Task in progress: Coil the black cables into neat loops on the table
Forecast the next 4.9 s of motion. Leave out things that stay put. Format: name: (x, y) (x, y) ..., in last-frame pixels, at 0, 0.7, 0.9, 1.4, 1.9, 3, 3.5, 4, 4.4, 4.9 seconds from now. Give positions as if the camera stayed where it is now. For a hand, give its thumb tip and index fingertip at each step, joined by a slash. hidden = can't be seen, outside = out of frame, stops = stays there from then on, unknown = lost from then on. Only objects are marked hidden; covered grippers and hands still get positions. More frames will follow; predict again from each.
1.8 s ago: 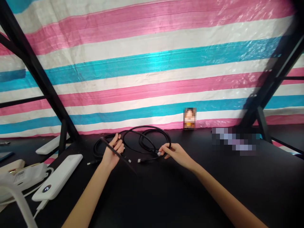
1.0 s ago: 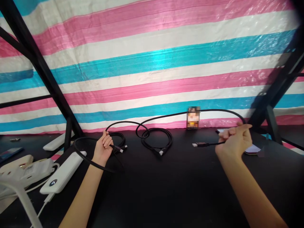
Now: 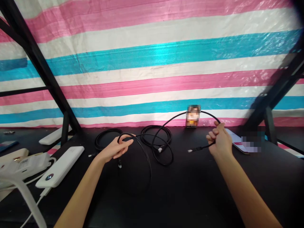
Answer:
black cable with silver plugs: (154, 144) (163, 135) (164, 132) (155, 141) (159, 146) (139, 148) (140, 156) (149, 176) (159, 179) (158, 174)
left hand: (132, 141)/(134, 137) (100, 126)/(102, 126) (97, 127)/(98, 125) (113, 127)/(117, 127) (138, 139)/(139, 134) (97, 144)/(103, 145) (101, 144)/(110, 142) (121, 154)/(122, 153) (139, 149)/(142, 148) (149, 157)/(142, 140)
right hand: (221, 121)/(213, 122) (232, 120)/(222, 121) (236, 120)/(225, 121) (209, 118)/(202, 121) (193, 123)/(186, 126) (207, 123)/(200, 123) (182, 145)/(180, 153) (183, 133)/(175, 141) (162, 132)/(155, 138) (153, 161)/(151, 165)

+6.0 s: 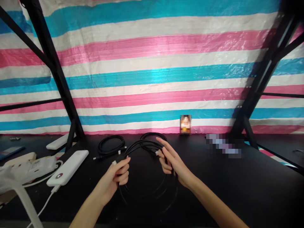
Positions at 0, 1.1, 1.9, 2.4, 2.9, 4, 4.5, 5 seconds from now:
black cable with silver plugs: (147, 168) (142, 167) (145, 155) (142, 159) (142, 159) (153, 139) (155, 141) (155, 141)
black cable with silver plugs: (112, 146) (112, 146) (112, 146) (112, 146) (112, 146) (112, 146) (113, 143) (125, 139)
left hand: (129, 156)/(121, 167) (129, 149)/(123, 153) (137, 148)/(132, 147) (138, 149)/(132, 157) (134, 147)/(125, 158) (151, 143)/(150, 148) (131, 145)/(126, 142) (134, 143)/(133, 141)
right hand: (161, 145)/(156, 137) (156, 146)/(155, 157) (155, 149)/(161, 165) (138, 153)/(137, 142) (147, 148)/(148, 151) (164, 138)/(162, 139) (169, 136)/(169, 133) (134, 131)/(131, 139)

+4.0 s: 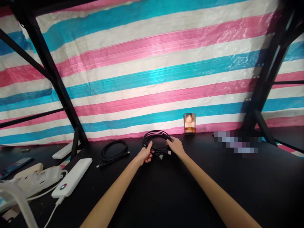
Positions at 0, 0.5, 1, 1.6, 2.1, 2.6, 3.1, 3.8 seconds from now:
black cable with silver plugs: (114, 151) (115, 150) (124, 147) (143, 129) (156, 119) (145, 114) (142, 115) (141, 122)
left hand: (154, 146)/(154, 152) (134, 150)/(129, 148) (136, 149)/(134, 147) (171, 163)/(164, 135) (148, 112)/(146, 114) (124, 110)/(124, 116) (91, 111)/(97, 113) (127, 104)/(133, 116)
right hand: (168, 141)/(166, 142) (173, 138)/(173, 135) (134, 137)/(132, 144) (148, 113)/(144, 116) (165, 106)/(161, 106) (176, 103)/(176, 105) (192, 104)/(194, 102) (165, 103)/(166, 101)

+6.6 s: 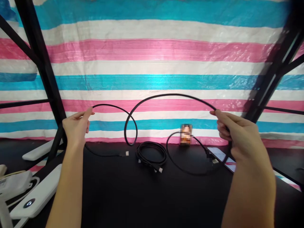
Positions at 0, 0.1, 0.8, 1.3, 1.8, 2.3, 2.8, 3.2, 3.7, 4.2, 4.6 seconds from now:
black cable with silver plugs: (150, 120) (151, 125) (153, 137) (155, 135) (168, 137) (162, 130) (153, 144) (152, 144) (144, 134) (158, 136) (147, 122)
left hand: (94, 109)/(95, 112) (95, 109)/(95, 114) (113, 113)/(111, 121) (135, 112)/(127, 123) (153, 126)/(143, 120) (143, 124)/(152, 129) (150, 122)/(147, 132) (149, 123)/(141, 129) (132, 113)/(131, 124) (147, 125)/(143, 129) (132, 117)/(124, 118)
right hand: (214, 110)/(211, 114) (207, 118)/(205, 121) (192, 124)/(191, 127) (177, 114)/(174, 117) (182, 113)/(180, 114) (187, 107)/(185, 115) (157, 120)/(157, 116) (158, 122)/(165, 133) (155, 124)/(155, 121) (167, 115)/(163, 116) (174, 112)/(165, 111)

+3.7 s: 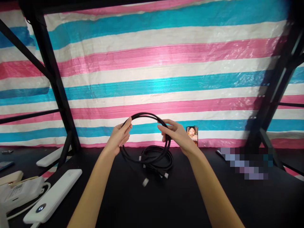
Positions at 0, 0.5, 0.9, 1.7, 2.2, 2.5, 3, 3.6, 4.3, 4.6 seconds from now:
black cable with silver plugs: (145, 138) (159, 139) (148, 126) (154, 143) (154, 149) (155, 151) (157, 154) stops
left hand: (132, 117)/(132, 129) (148, 129)/(144, 133) (133, 121)/(126, 123) (146, 130)/(133, 139) (147, 136)/(149, 138) (146, 144)/(144, 143) (144, 154)/(140, 150) (131, 155)/(128, 151) stops
right hand: (155, 127)/(155, 125) (166, 119)/(163, 120) (172, 115)/(164, 114) (157, 123)/(153, 121) (164, 143)/(163, 146) (163, 149)/(164, 149) (167, 153)/(168, 152) (175, 153)/(178, 156) (175, 152)/(176, 156) (174, 152)/(175, 155)

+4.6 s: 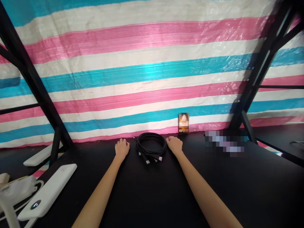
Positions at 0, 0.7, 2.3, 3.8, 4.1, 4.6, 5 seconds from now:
black cable with silver plugs: (152, 146) (152, 146) hidden (98, 155) stops
black cable with silver plugs: (152, 142) (152, 142) hidden (94, 155) (94, 155) (97, 151) (62, 144)
black cable with silver plugs: (152, 149) (152, 149) hidden (98, 158) stops
left hand: (128, 144)/(126, 141) (128, 144)/(125, 141) (109, 134)/(109, 129) (136, 146)/(138, 141) (133, 143)/(133, 140) (106, 152)/(106, 156) (81, 133)/(87, 133)
right hand: (168, 138)/(168, 141) (163, 134)/(165, 142) unknown

